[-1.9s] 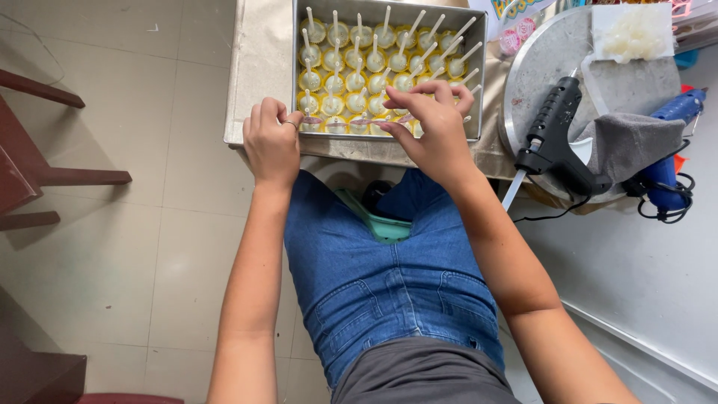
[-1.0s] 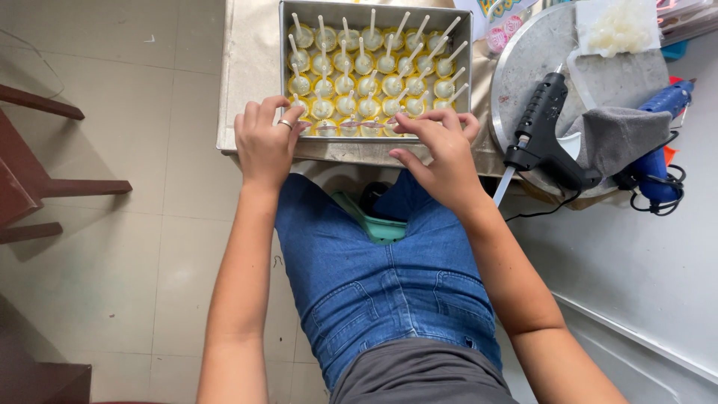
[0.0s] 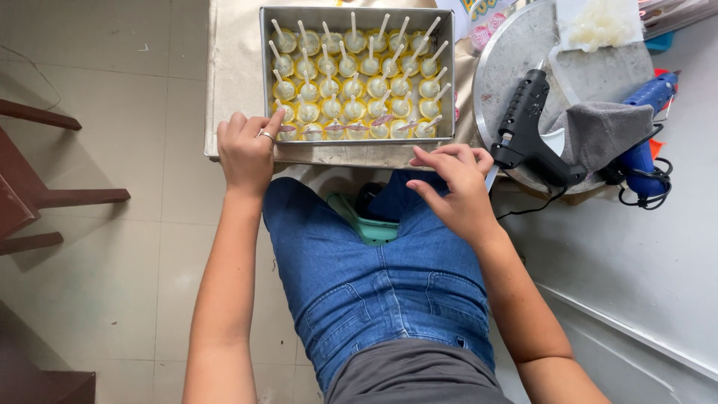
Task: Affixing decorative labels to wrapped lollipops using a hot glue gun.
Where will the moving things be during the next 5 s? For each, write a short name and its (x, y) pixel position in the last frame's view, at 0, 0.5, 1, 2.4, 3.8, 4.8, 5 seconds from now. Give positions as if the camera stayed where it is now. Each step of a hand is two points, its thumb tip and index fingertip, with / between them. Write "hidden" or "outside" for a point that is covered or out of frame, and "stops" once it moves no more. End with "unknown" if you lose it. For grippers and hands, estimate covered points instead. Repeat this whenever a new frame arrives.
round pink label with white back: hidden hidden hidden (447, 159) (395, 240) (390, 235) (369, 217)
round pink label with white back: hidden hidden (496, 121) (496, 121) (453, 144) stops
left hand: (272, 129)/(283, 111) (316, 141)/(293, 111) (453, 175)/(458, 165) (445, 179)/(453, 164) (389, 254)/(393, 249) (382, 248)/(390, 238) (365, 232)/(371, 221)
right hand: (409, 186)/(415, 147) (552, 188)/(565, 144) (539, 184)/(564, 138) (559, 178)/(600, 137) (434, 185)/(445, 145) (477, 179)/(461, 187) (463, 223)/(451, 232)

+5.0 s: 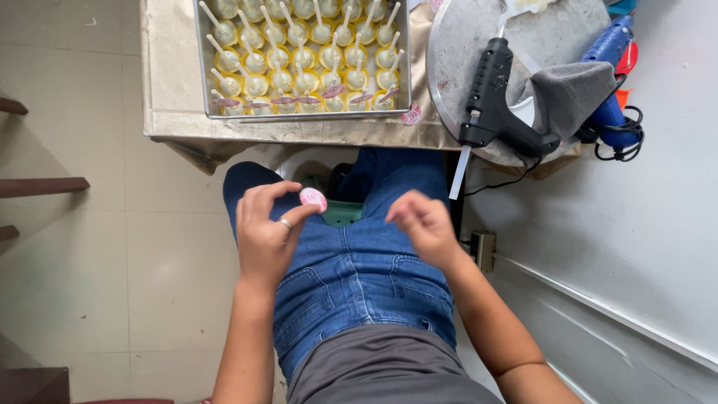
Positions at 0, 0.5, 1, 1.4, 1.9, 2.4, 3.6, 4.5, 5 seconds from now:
round pink label with white back: (313, 200) (328, 199) (360, 212) (367, 212) (377, 207) (401, 180) (433, 70) (443, 61) (444, 50)
black hot glue gun: (490, 100) (490, 100) (490, 100) (490, 100) (490, 100) (490, 100) (495, 123) (682, 59) (515, 109)
left hand: (310, 215)/(315, 204) (325, 213)/(335, 215) (350, 224)/(363, 225) (359, 224)/(372, 220) (371, 220)/(382, 219) (387, 190)/(384, 180) (420, 64)/(410, 54) (427, 57)/(410, 52) (427, 41)/(409, 31)
right hand: (414, 202)/(405, 211) (411, 239)/(411, 229) (395, 209)/(400, 221) (617, 190)/(567, 218) (393, 216)/(389, 211) (405, 202)/(408, 191) (529, 157)/(528, 114) (636, 88)/(641, 66) (494, 139)/(508, 112)

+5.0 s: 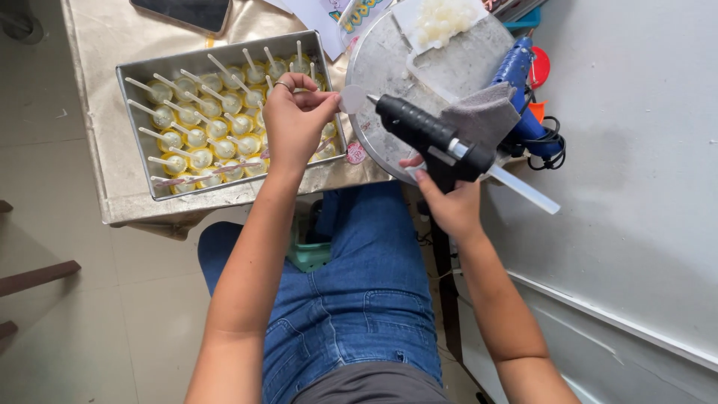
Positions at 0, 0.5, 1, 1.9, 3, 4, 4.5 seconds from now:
round pink label with white back: (353, 99) (362, 111) (364, 114) (361, 108) (323, 116) (334, 197) (321, 206)
black hot glue gun: (432, 140) (420, 149) (420, 151) (417, 161) (415, 135) (412, 122) (412, 122)
left hand: (335, 94)/(315, 89) (348, 106)/(324, 106) (349, 110)/(325, 109) (344, 107)/(319, 106) (305, 114)/(279, 116) (315, 191)/(293, 194) (304, 200)/(276, 208)
right hand: (418, 172)/(425, 146) (407, 174)/(409, 162) (407, 176)/(407, 172) (407, 184)/(407, 182) (440, 180)/(427, 122) (375, 178)/(352, 147) (349, 201)/(344, 127)

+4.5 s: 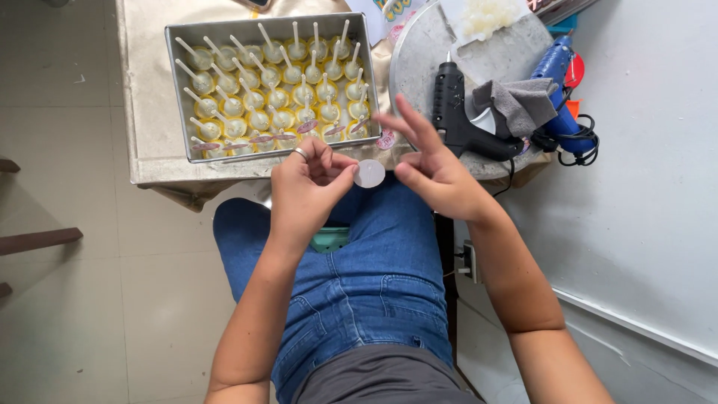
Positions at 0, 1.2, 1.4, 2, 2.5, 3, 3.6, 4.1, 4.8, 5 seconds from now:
round pink label with white back: (369, 173) (373, 162) (370, 157) (347, 173) hidden hidden (213, 133) (210, 127) stops
left hand: (353, 166)/(327, 170) (378, 188)/(374, 175) (372, 186)/(370, 174) (336, 184)/(327, 181) (298, 195)/(287, 187) (174, 157)/(180, 130) (207, 135)/(202, 133) (209, 135)/(200, 136) (202, 126)/(197, 129) (202, 123)/(196, 128)
right hand: (401, 168)/(404, 98) (388, 164)/(388, 169) (388, 163)/(388, 171) (368, 173)/(365, 160) (327, 185)/(326, 176) (229, 121)/(235, 117) (227, 134)/(227, 128) (215, 123)/(213, 114) stops

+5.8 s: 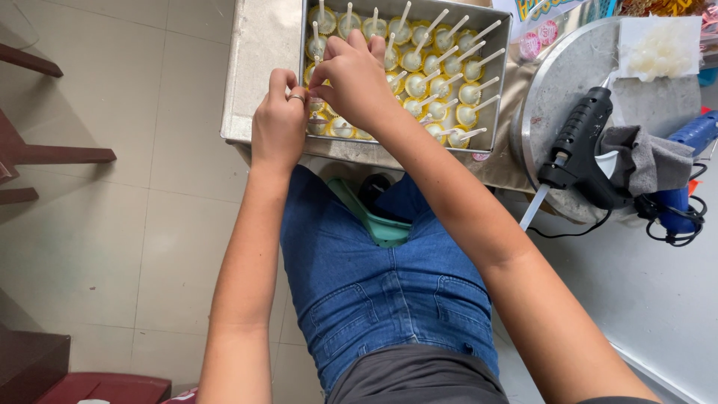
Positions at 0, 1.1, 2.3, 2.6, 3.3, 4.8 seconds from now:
left hand: (306, 95)/(300, 98) (310, 99)/(302, 99) (308, 103)/(303, 101) (309, 102)/(302, 99) (310, 103)/(304, 99) (421, 234)/(436, 222)
right hand: (316, 97)/(316, 87) (316, 97)/(316, 89) (323, 94)/(323, 85) (317, 95)/(323, 93) (317, 98)/(315, 90) (469, 186)/(488, 166)

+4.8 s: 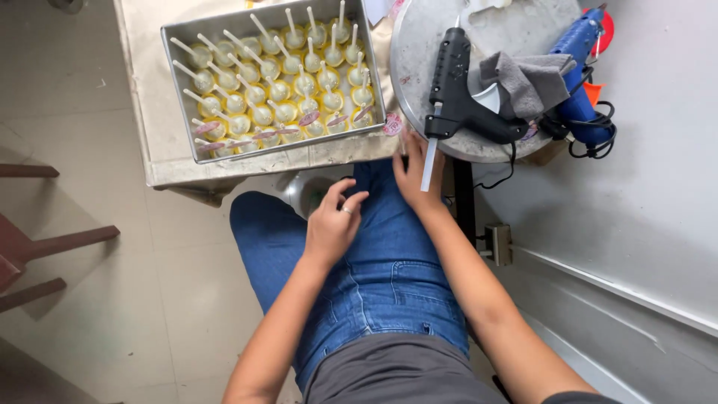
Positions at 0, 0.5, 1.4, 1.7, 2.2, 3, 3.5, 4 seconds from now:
round pink label with white back: (392, 125) (385, 158) (343, 186) (350, 193) (352, 163) (362, 92) (382, 74) (423, 72)
black hot glue gun: (452, 91) (452, 91) (452, 91) (452, 91) (452, 91) (452, 91) (474, 112) (491, 123)
left hand: (357, 211)/(365, 195) (349, 217)/(350, 201) (336, 194)/(340, 182) (342, 190)/(339, 177) (341, 171)/(339, 166) (349, 101)/(345, 97) (367, 83)/(364, 78) (404, 81)/(402, 77)
right hand: (396, 154)/(405, 129) (379, 165)/(392, 154) (363, 199)/(364, 180) (367, 193)/(364, 191) (479, 181)/(479, 177) (471, 143)/(469, 90) (495, 145)/(492, 113) (472, 165)/(473, 140)

